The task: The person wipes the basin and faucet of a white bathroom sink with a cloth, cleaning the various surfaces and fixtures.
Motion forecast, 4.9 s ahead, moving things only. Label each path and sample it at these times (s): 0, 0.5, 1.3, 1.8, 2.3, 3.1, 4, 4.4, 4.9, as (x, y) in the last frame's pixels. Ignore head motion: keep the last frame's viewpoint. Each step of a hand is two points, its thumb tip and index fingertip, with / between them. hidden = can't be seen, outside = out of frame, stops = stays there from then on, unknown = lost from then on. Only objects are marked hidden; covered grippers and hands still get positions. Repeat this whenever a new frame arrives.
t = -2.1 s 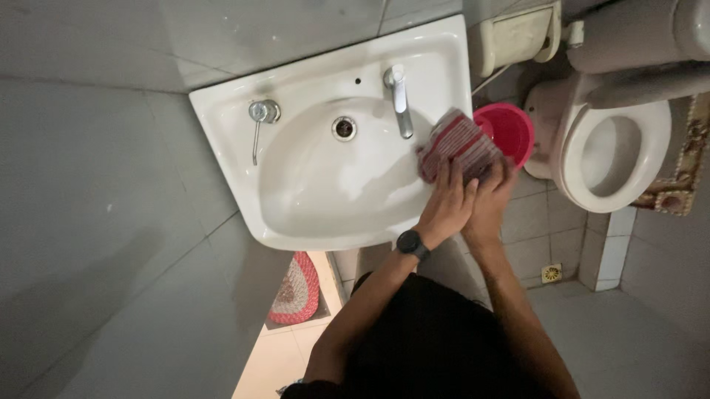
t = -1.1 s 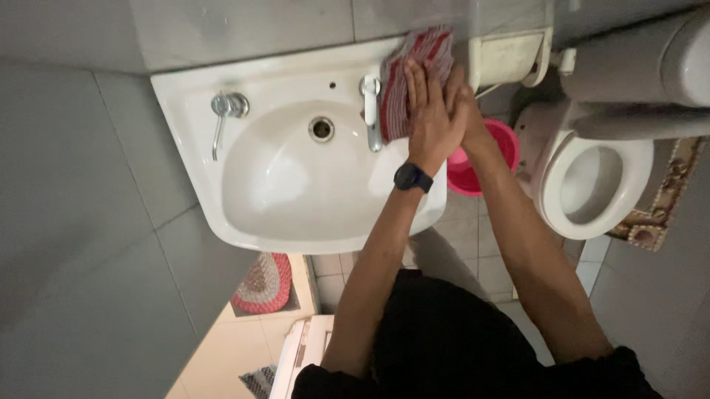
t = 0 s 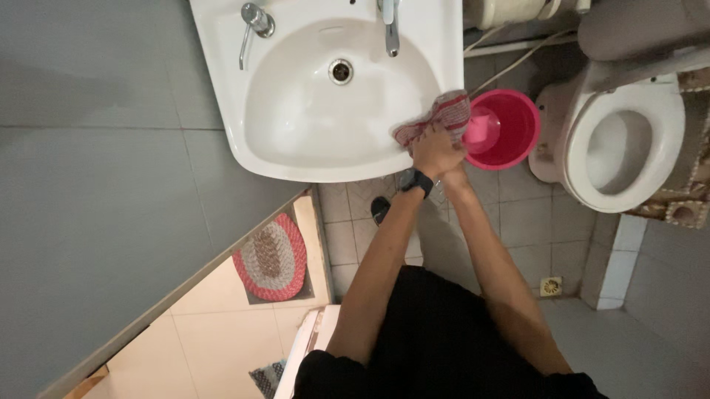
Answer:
red and grey striped cloth: (437, 121) (436, 40) (432, 7) (441, 100) (440, 103) outside (436, 125) (369, 169) (419, 142)
left hand: (461, 149)/(436, 127) (466, 53)/(427, 42) (467, 14)/outside (467, 129)/(436, 104) (458, 114)/(452, 114) outside (438, 152)/(427, 137) (362, 178)/(360, 172) (417, 157)/(415, 155)
right hand: (436, 152)/(431, 144) (449, 63)/(456, 50) (447, 16)/(453, 0) (446, 122)/(454, 111) (443, 124)/(461, 112) outside (434, 138)/(441, 141) (367, 174)/(356, 183) (423, 150)/(411, 160)

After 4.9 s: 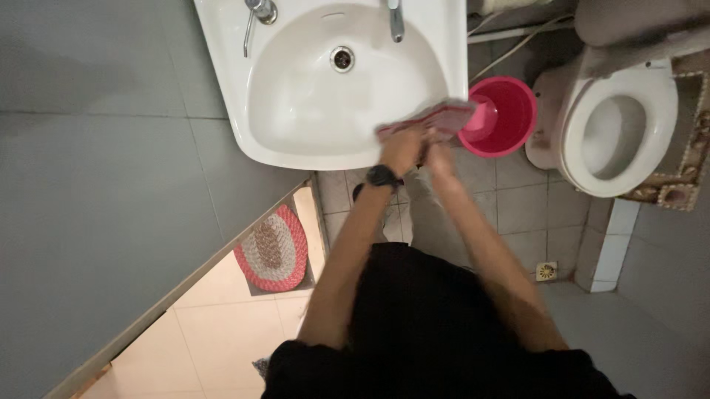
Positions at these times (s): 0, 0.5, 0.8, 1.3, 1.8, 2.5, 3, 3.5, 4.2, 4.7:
red and grey striped cloth: (428, 121) (436, 114) (396, 139) (335, 156) (429, 135) (371, 152) (312, 133) (300, 124) (408, 121) (451, 95)
left hand: (426, 134)/(424, 133) (429, 131)/(425, 126) (386, 149)/(385, 143) (328, 177)/(324, 150) (425, 153)/(415, 131) (374, 161)/(365, 149) (316, 143)/(309, 128) (297, 140)/(294, 125) (408, 139)/(400, 125) (458, 120)/(446, 108)
right hand: (431, 129)/(419, 140) (442, 121)/(430, 133) (399, 142)/(380, 153) (337, 162)/(332, 177) (454, 149)/(454, 140) (381, 174)/(371, 149) (317, 157)/(310, 131) (301, 155)/(302, 145) (415, 143)/(410, 125) (467, 115)/(451, 101)

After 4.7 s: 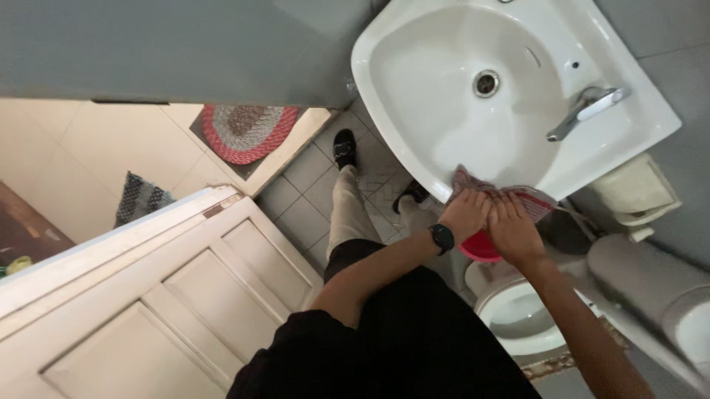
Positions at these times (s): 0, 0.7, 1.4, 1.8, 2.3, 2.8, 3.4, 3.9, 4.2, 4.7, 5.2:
red and grey striped cloth: (497, 197) (394, 104) (384, 89) (426, 148) (490, 194) (470, 180) (403, 104) (391, 92) (434, 137) (508, 208) (567, 165)
left hand: (479, 216)/(482, 199) (380, 112)/(385, 100) (367, 105)/(381, 87) (407, 158)/(416, 146) (462, 207)/(473, 191) (454, 205)/(450, 183) (373, 136)/(396, 99) (351, 124)/(386, 84) (399, 162)/(415, 135) (475, 220)/(493, 196) (535, 199)/(561, 168)
right hand: (491, 222)/(493, 201) (371, 123)/(391, 101) (366, 121)/(382, 101) (409, 171)/(427, 150) (479, 217)/(489, 195) (456, 206)/(464, 190) (373, 144)/(397, 104) (364, 126)/(391, 92) (408, 168)/(430, 143) (491, 237)/(509, 204) (550, 193)/(577, 176)

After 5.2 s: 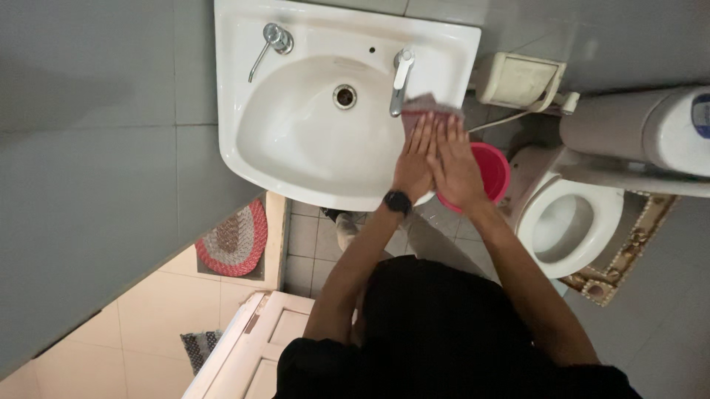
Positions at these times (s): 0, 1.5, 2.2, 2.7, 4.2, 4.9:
red and grey striped cloth: (432, 120) (453, 42) (438, 116) (454, 62) (407, 209) (475, 38)
left hand: (437, 159)/(434, 122) (481, 86)/(459, 32) (452, 157)/(443, 119) (465, 98)/(456, 60) (386, 224)/(402, 200) (481, 91)/(487, 60)
right hand: (430, 156)/(444, 124) (466, 37)/(476, 43) (449, 115)/(451, 110) (462, 58)/(466, 48) (440, 201)/(409, 186) (490, 46)/(471, 45)

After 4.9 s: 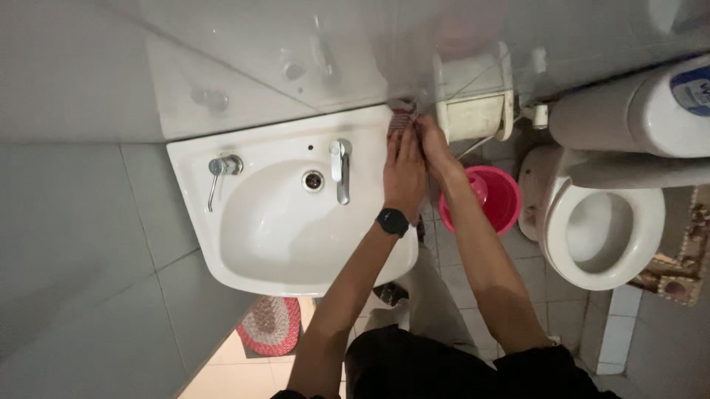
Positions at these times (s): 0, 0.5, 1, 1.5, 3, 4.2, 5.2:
red and grey striped cloth: (404, 120) (421, 122) (429, 170) (409, 233) (374, 275) (389, 272) (243, 295)
left hand: (422, 165)/(418, 137) (423, 156)/(428, 127) (430, 203)/(428, 179) (414, 281)/(423, 256) (378, 304)/(368, 283) (407, 265)/(416, 255) (269, 307)/(277, 281)
right hand: (423, 118)/(406, 121) (421, 122)/(407, 126) (426, 175)/(407, 182) (427, 231)/(400, 235) (374, 292)/(382, 257) (383, 305)/(366, 283) (256, 314)/(239, 288)

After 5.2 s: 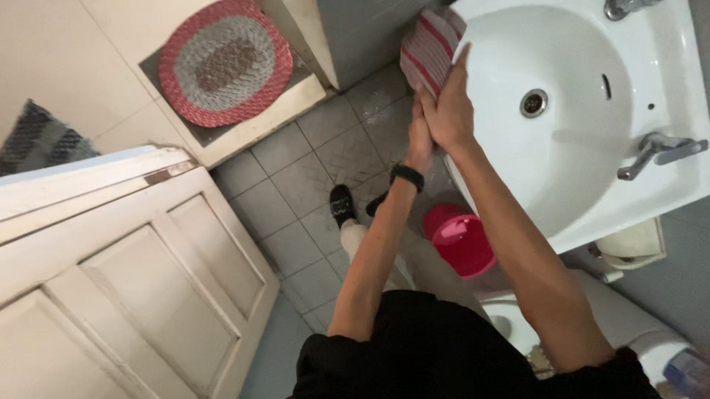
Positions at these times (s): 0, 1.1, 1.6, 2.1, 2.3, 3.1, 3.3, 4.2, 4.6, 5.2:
red and grey striped cloth: (430, 50) outside outside outside outside outside outside (532, 183) (517, 94) (533, 232)
left hand: (416, 95)/(433, 87) (539, 17)/outside (492, 47)/(497, 3) (509, 28)/outside (545, 6)/outside outside (544, 27)/outside (521, 194)/(514, 182) (497, 104)/(505, 86) (498, 245)/(515, 228)
right hand: (423, 84)/(474, 45) (490, 43)/outside (521, 25)/outside outside outside outside outside (504, 189)/(499, 175) (481, 92)/(478, 80) (542, 234)/(539, 232)

